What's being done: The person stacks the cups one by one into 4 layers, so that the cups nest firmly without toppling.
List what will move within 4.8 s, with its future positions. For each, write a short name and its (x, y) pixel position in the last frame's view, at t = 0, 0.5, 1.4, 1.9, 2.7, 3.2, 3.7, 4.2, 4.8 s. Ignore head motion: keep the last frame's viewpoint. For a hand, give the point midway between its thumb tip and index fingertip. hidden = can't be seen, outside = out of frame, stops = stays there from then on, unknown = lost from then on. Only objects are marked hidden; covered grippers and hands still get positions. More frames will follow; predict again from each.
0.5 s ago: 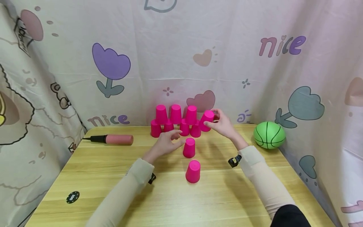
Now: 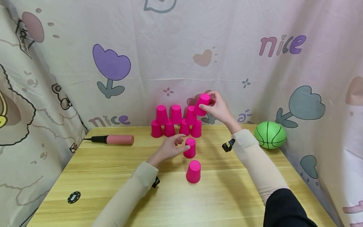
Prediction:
pink plastic cup: (202, 105) (194, 99) (186, 99) stops
pink plastic cup: (190, 148) (190, 148) (190, 149) (190, 148) (185, 143) (172, 128) (166, 111) (168, 103) (167, 100)
left hand: (184, 142) (187, 145) (188, 146) (188, 146) (182, 140) (168, 125) (163, 106) (164, 98) (163, 95)
right hand: (201, 100) (192, 95) (182, 94) (182, 94) (184, 94) (193, 101) (194, 126) (194, 149) (192, 164)

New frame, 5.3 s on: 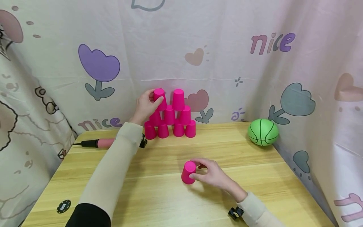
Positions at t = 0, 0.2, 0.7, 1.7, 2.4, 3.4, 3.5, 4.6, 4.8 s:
pink plastic cup: (189, 173) (189, 172) (189, 173) (189, 169) (191, 157) (178, 92) (176, 88) (170, 82) (169, 82)
left hand: (155, 94) (156, 94) (157, 94) (138, 112) (142, 123) stops
right hand: (186, 170) (186, 171) (187, 170) (186, 167) (189, 154) (174, 86) (172, 82) (166, 74) (165, 73)

